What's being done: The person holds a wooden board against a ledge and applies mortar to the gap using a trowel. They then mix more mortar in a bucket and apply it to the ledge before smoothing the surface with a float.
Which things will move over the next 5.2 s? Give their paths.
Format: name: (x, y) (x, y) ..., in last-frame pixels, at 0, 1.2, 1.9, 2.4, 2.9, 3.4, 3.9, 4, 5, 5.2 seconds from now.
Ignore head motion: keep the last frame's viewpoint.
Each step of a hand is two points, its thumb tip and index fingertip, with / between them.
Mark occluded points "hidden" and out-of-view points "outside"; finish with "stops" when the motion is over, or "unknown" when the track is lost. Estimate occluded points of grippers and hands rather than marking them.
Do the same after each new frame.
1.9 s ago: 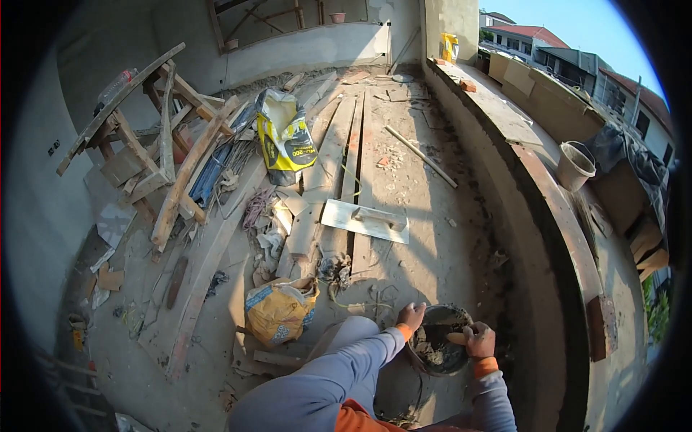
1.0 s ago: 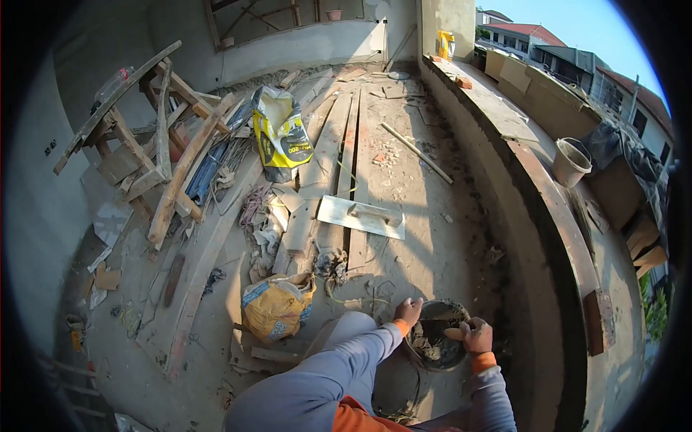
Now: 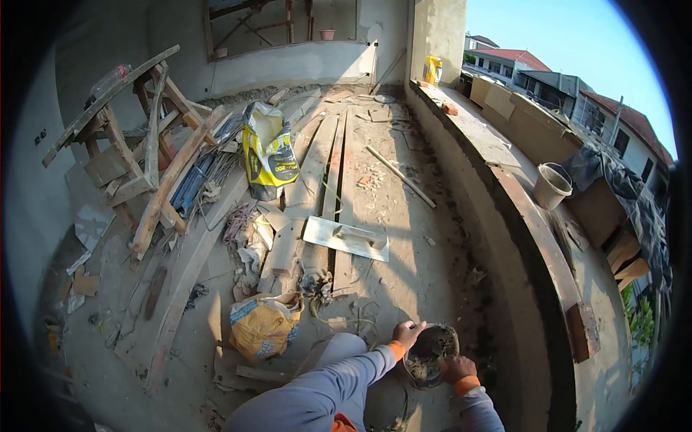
pointed trowel with wooden handle: (439, 362) (425, 368) (427, 365) (428, 370) (444, 355) (428, 366) (439, 356) (455, 354) (546, 336) (556, 344)
left hand: (426, 323)/(415, 333) (425, 317)/(414, 329) (423, 315)/(412, 326) (421, 316)/(410, 327) (419, 314)/(408, 325) (417, 313)/(408, 324) (411, 307)/(409, 317) (411, 307)/(407, 320) (419, 314)/(411, 325) (420, 315)/(412, 326)
right hand: (440, 365)/(449, 367) (433, 384)/(434, 385) (441, 385)/(442, 381) (443, 381)/(443, 382) (459, 375)/(459, 369) (442, 381)/(441, 377) (457, 383)/(459, 378) (477, 381)/(480, 372) (548, 363)/(553, 360) (556, 373)/(562, 369)

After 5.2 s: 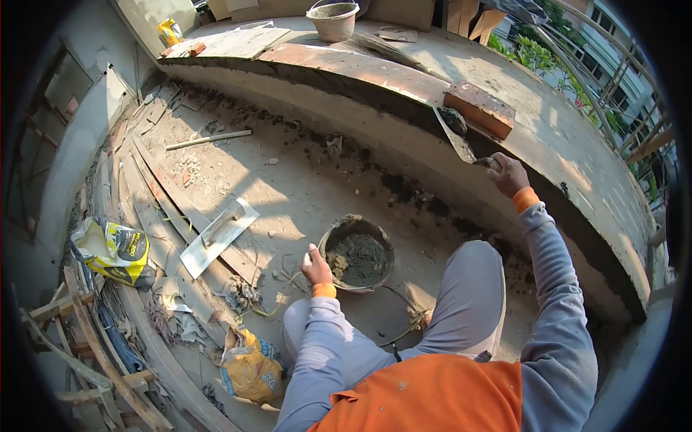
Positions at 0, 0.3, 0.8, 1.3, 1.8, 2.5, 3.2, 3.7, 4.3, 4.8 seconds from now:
pointed trowel with wooden handle: (462, 146) (458, 156) (436, 126) (422, 131) (424, 126) (422, 127) (453, 136) (481, 136) (443, 174) (380, 270)
left hand: (310, 244)/(318, 254) (312, 243)/(320, 254) (314, 246)/(321, 257) (317, 245)/(322, 256) (322, 247)/(327, 259) (321, 246)/(326, 257) (319, 245)/(323, 256) (317, 246)/(323, 257) (319, 242)/(323, 254) (326, 240)/(330, 251)
right hand: (489, 170)/(492, 161) (496, 177)/(501, 163) (465, 149)/(475, 144) (426, 175)/(433, 169) (427, 166)/(433, 161) (430, 158)/(436, 160) (462, 171)/(466, 168) (490, 174)/(493, 177) (471, 216)/(479, 199) (412, 255)/(410, 255)

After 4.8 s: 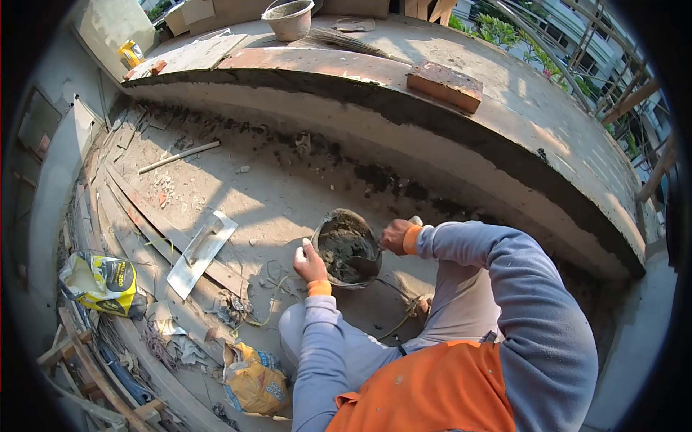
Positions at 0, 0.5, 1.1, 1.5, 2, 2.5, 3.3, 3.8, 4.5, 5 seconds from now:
pointed trowel with wooden handle: (365, 262) (353, 244) (409, 186) (465, 135) (488, 153) (475, 150) (462, 136) (437, 144) (409, 102) (399, 120)
left hand: (305, 240)/(311, 251) (280, 249)/(289, 248) (278, 250)/(286, 250) (277, 250)/(283, 250) (279, 251)/(286, 251) (278, 250)/(283, 251) (280, 251)/(282, 255) (280, 249)/(289, 253) (284, 246)/(295, 252) (286, 248)/(295, 254)
right hand: (395, 243)/(394, 243) (388, 247)/(383, 240) (439, 217)/(443, 202) (484, 168)/(488, 169) (503, 186)/(506, 179) (491, 186)/(495, 177) (468, 175)/(474, 170) (460, 178)/(466, 167) (420, 137)/(423, 141) (408, 143)/(414, 146)

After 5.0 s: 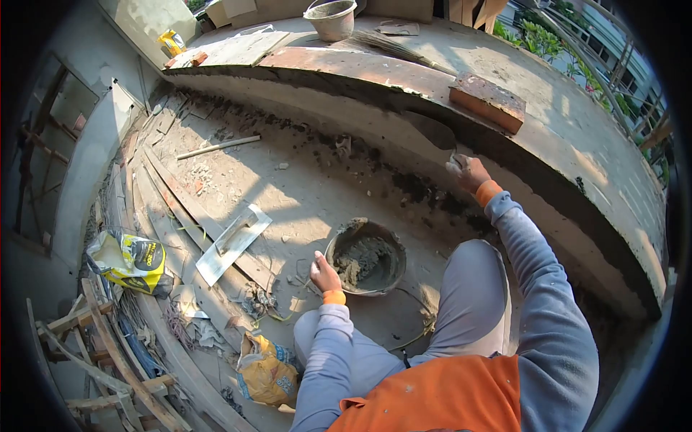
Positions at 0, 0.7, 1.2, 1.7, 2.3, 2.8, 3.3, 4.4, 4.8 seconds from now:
pointed trowel with wooden handle: (439, 135) (398, 230) (390, 272) (391, 247) (410, 110) (386, 110) (403, 121) (375, 260) (372, 263)
left hand: (316, 252)/(325, 258) (331, 249)/(336, 256) (336, 247)/(341, 256) (311, 251)/(324, 255) (320, 248)/(327, 257) (320, 247)/(330, 257) (317, 247)/(326, 256) (307, 255)/(317, 265) (303, 252)/(311, 261)
right hand: (447, 160)/(452, 163) (438, 219)/(439, 218) (418, 266)/(420, 262) (419, 260)/(421, 253) (416, 135)/(422, 142) (395, 137)/(400, 139) (414, 151)/(419, 153) (404, 266)/(394, 256) (395, 284)/(391, 262)

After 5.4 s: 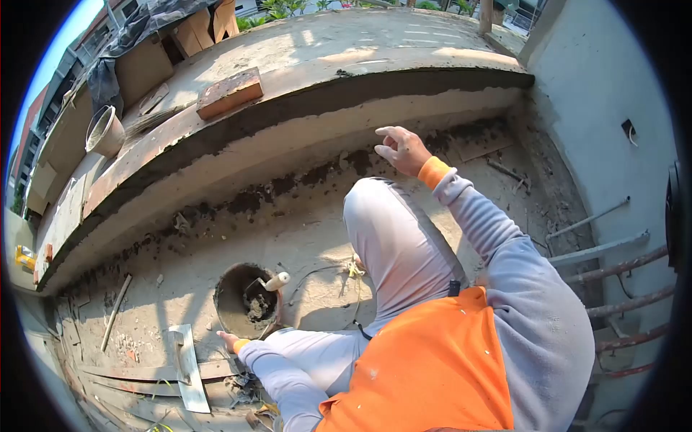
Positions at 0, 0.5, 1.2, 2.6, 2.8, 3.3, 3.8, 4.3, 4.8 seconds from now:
long wooden float: (356, 404) (356, 404) (356, 404) (356, 404) (356, 404) (356, 404) (350, 393) (349, 388) (366, 416)
left hand: (216, 329)/(234, 339) (215, 335)/(228, 338) (201, 351)/(202, 364) (325, 277)/(312, 296) (313, 292)/(296, 309) (255, 313)/(249, 327) (347, 400)/(362, 398) (337, 391)/(352, 392) (353, 413)/(372, 413)
right hand: (379, 149)/(380, 133) (462, 249)/(468, 235) (284, 77)/(275, 68) (289, 82)/(290, 80) (292, 79)/(288, 78) (287, 79)/(282, 75) (285, 82)/(279, 78) (282, 86)/(279, 81) (285, 81)/(282, 77)

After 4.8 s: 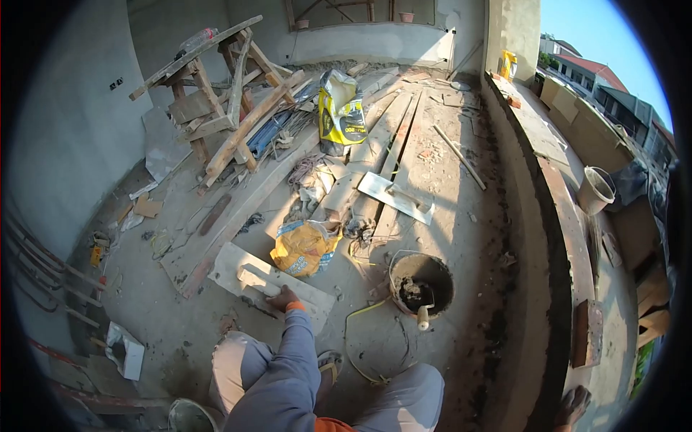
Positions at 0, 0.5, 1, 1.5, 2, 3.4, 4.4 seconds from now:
long wooden float: (270, 287) (444, 243) (545, 386) (549, 357) (547, 389) (543, 380) (558, 304)
left hand: (284, 284)/(270, 294) (401, 216)/(398, 219) (534, 373)/(532, 365) (541, 347)/(531, 340) (543, 388)/(533, 382) (540, 377)/(531, 370) (550, 300)/(539, 300)
right hand: (574, 391)/(579, 390) (576, 394)/(583, 389) (580, 398)/(587, 392) (579, 395)/(587, 389) (579, 393)/(588, 387) (581, 389)/(592, 382) (581, 386)/(592, 379)

